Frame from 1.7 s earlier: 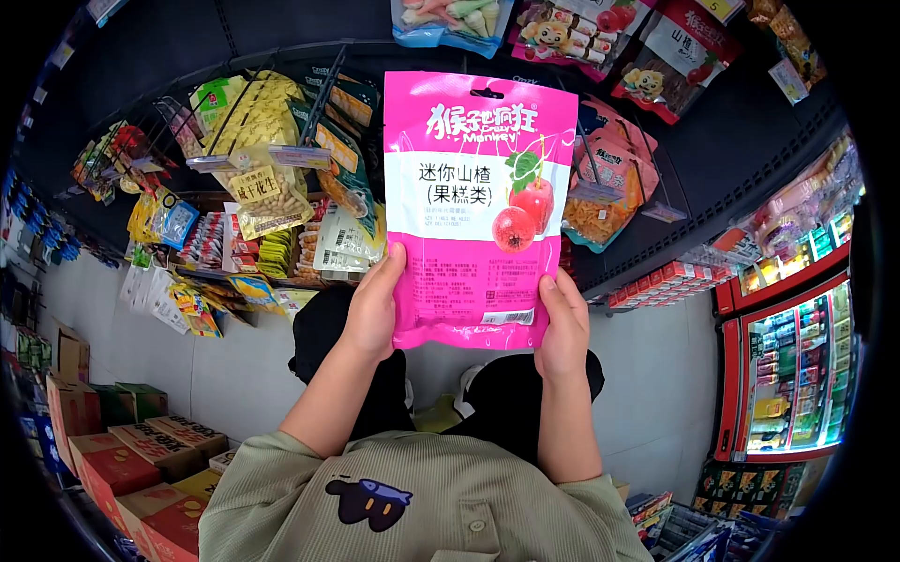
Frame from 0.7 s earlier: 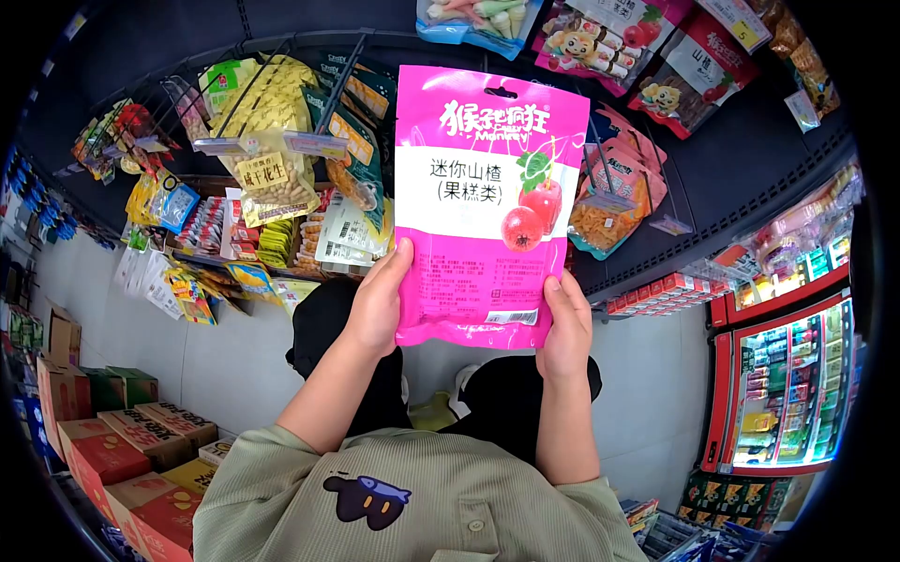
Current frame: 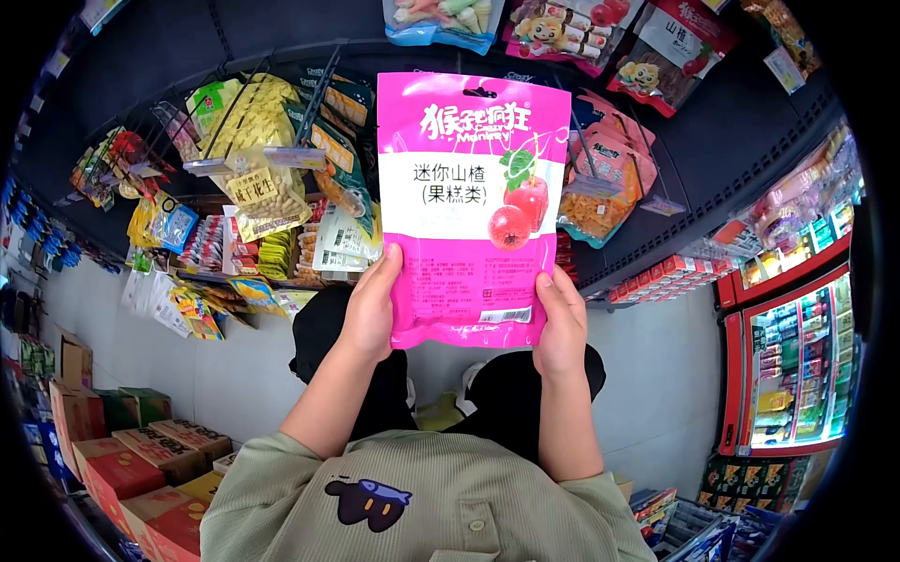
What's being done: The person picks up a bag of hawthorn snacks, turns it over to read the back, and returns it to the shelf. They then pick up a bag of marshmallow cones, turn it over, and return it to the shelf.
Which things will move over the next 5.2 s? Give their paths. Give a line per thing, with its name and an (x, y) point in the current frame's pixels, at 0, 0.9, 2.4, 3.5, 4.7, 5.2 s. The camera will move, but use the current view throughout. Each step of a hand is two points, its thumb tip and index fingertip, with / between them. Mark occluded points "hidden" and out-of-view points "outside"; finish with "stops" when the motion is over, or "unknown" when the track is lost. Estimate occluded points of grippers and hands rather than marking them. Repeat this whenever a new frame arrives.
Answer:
pink bag of hawthorn snacks: (471, 208) (467, 211) (415, 202) (501, 121) (447, 149) (472, 163)
left hand: (389, 240)/(427, 234) (385, 243)/(423, 235) (328, 241)/(374, 229) (481, 274)/(456, 188) (399, 217)/(415, 185) (395, 218)/(417, 187)

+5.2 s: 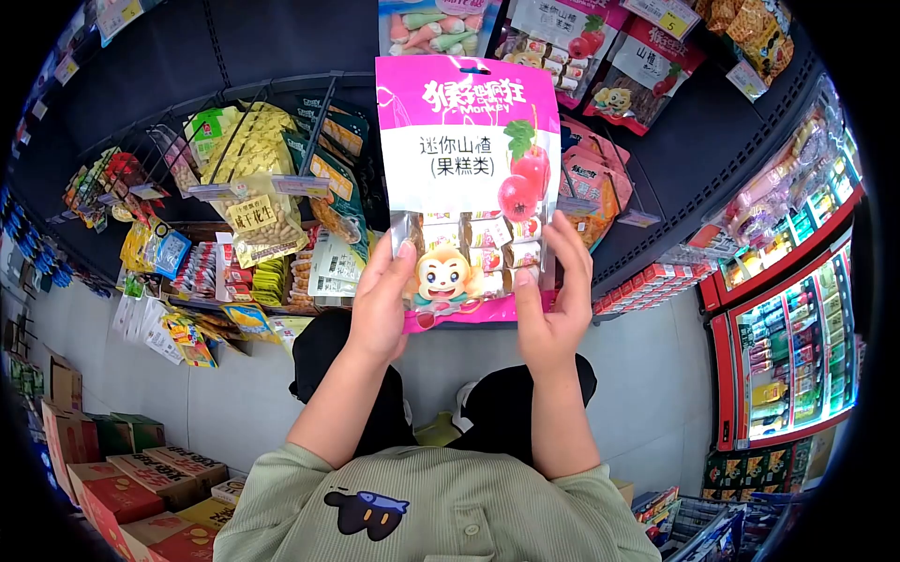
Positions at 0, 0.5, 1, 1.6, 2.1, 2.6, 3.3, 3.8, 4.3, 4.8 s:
pink bag of hawthorn snacks: (470, 190) (474, 188) (506, 190) (528, 202) (515, 199) (479, 191) (441, 184) (477, 180) (523, 184) (509, 183)
left hand: (405, 239)/(420, 212) (395, 236)/(415, 211) (425, 236)/(444, 213) (449, 243)/(463, 223) (436, 250)/(451, 229) (395, 250)/(415, 230) (365, 246)/(381, 222) (422, 258)/(377, 201) (493, 289)/(453, 215) (514, 300)/(453, 220)
right hand: (527, 269)/(552, 228) (537, 266)/(533, 233) unknown

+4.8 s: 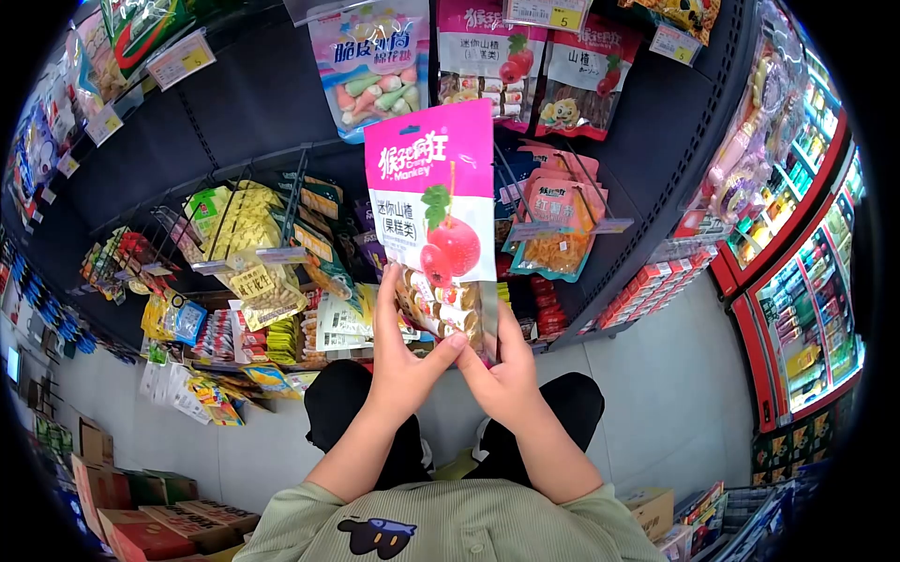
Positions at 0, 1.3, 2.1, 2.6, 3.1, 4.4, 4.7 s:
pink bag of hawthorn snacks: (437, 228) (394, 243) (390, 247) (390, 246) (411, 244) (392, 204) (358, 207)
left hand: (459, 333)/(396, 269) (384, 319)/(390, 272) (349, 321)/(384, 289) (325, 322)/(365, 290) (335, 317)/(371, 287) (363, 304)/(338, 250) (335, 307)/(310, 257)
right hand: (459, 339)/(480, 287) (411, 381)/(422, 300) (435, 361)/(434, 325) (493, 312)/(500, 281) (492, 305)/(472, 290) (466, 261)/(453, 246) (420, 268)/(415, 246)

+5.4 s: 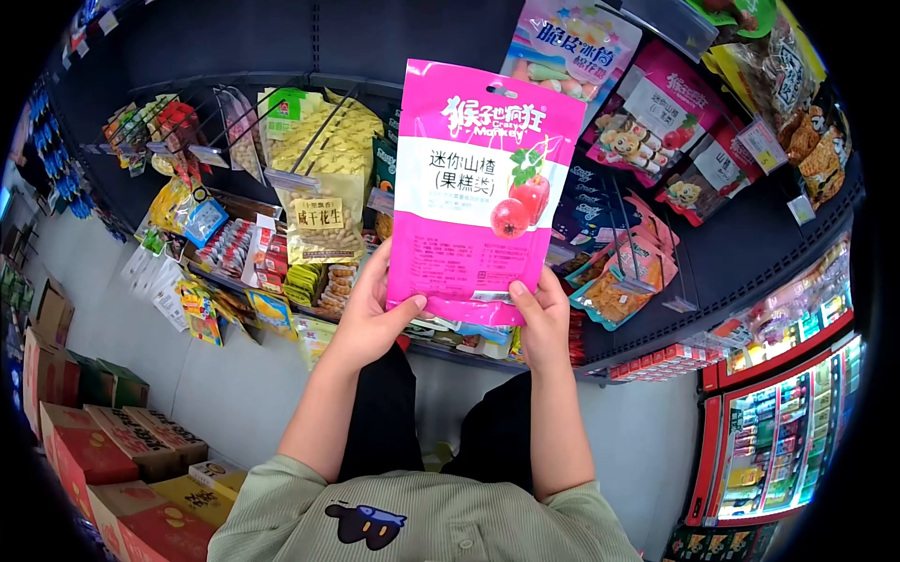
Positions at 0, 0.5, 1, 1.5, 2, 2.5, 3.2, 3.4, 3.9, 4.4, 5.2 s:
pink bag of hawthorn snacks: (480, 192) (468, 188) (568, 222) (601, 244) (588, 242) (603, 247) (607, 260) (598, 254) (585, 258) (567, 261) (569, 277)
left hand: (424, 294)/(402, 229) (415, 295)/(392, 227) (506, 312)/(491, 243) (546, 326)/(541, 261) (526, 324)/(521, 259) (537, 323)/(533, 258) (597, 365)/(584, 295) (596, 367)/(575, 289) (583, 356)/(555, 292) (561, 350)/(547, 300) (535, 346)/(522, 300)
right hand: (515, 280)/(516, 250) (508, 276)/(506, 245) (584, 305)/(583, 277) (611, 322)/(611, 292) (593, 324)/(595, 294) (594, 324)/(599, 298) (578, 356)/(599, 314) (570, 369)/(600, 316) (557, 387)/(603, 315) (564, 385)/(590, 328) (602, 345)/(620, 309)

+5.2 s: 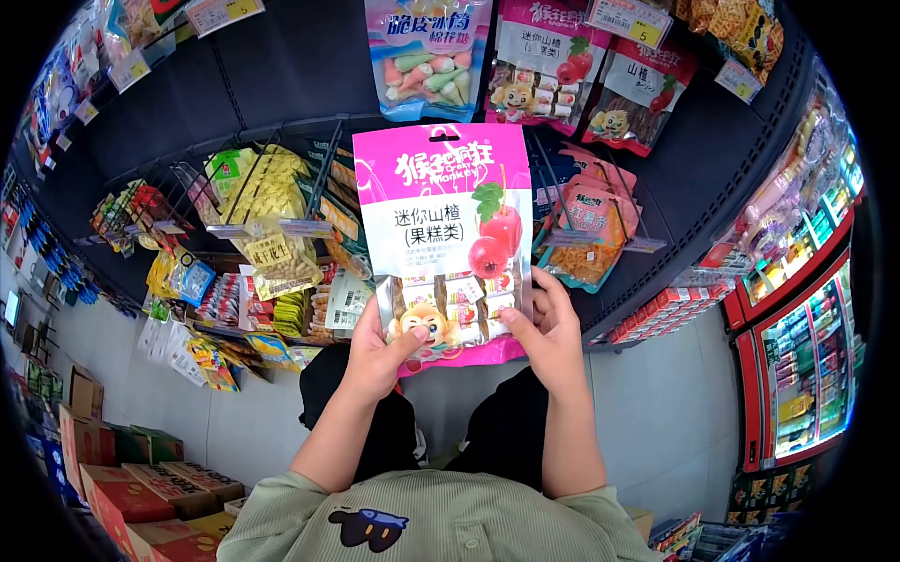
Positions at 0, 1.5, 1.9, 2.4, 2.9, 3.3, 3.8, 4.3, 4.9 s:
pink bag of hawthorn snacks: (447, 247) (494, 238) (454, 236) (436, 252) (399, 267) (451, 232) (548, 139) (578, 122) (579, 119)
left hand: (423, 324)/(410, 282) (480, 371)/(459, 289) (424, 307)/(415, 279) (385, 286)/(396, 272) (368, 287)/(399, 288) (392, 272)/(396, 256) (505, 186)/(492, 164) (525, 181)/(514, 154) (532, 177)/(517, 149)
right hand: (508, 309)/(528, 265) (522, 283)/(508, 278) (501, 298)/(513, 275) (472, 350)/(492, 286) (421, 407)/(425, 317) (485, 338)/(495, 284) (590, 212)/(589, 187) (615, 211)/(618, 181) (621, 205)/(624, 176)

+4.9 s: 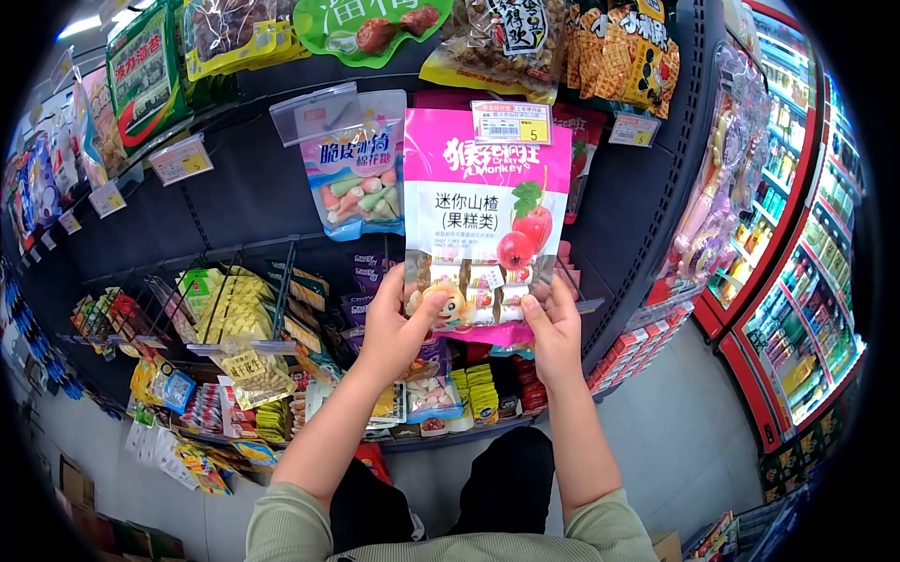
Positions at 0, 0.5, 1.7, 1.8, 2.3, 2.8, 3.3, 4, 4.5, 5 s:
pink bag of hawthorn snacks: (482, 225) (481, 226) (468, 181) (467, 179) (461, 206) stops
left hand: (443, 291)/(430, 267) (449, 280)/(438, 260) (440, 223)/(423, 216) (433, 230)/(413, 215) (327, 409)/(329, 405) (347, 488)/(340, 464) (346, 488)/(338, 464) (346, 486)/(340, 461) (351, 487)/(347, 463) (356, 486)/(353, 461)
right hand: (529, 293)/(530, 264) (528, 284)/(531, 258) (508, 224)/(511, 229) (515, 230)/(517, 233) (550, 400)/(553, 389) (504, 466)/(510, 436) (507, 475)/(512, 443) (485, 453)/(495, 430) (440, 409)/(432, 416) (441, 400)/(443, 399)

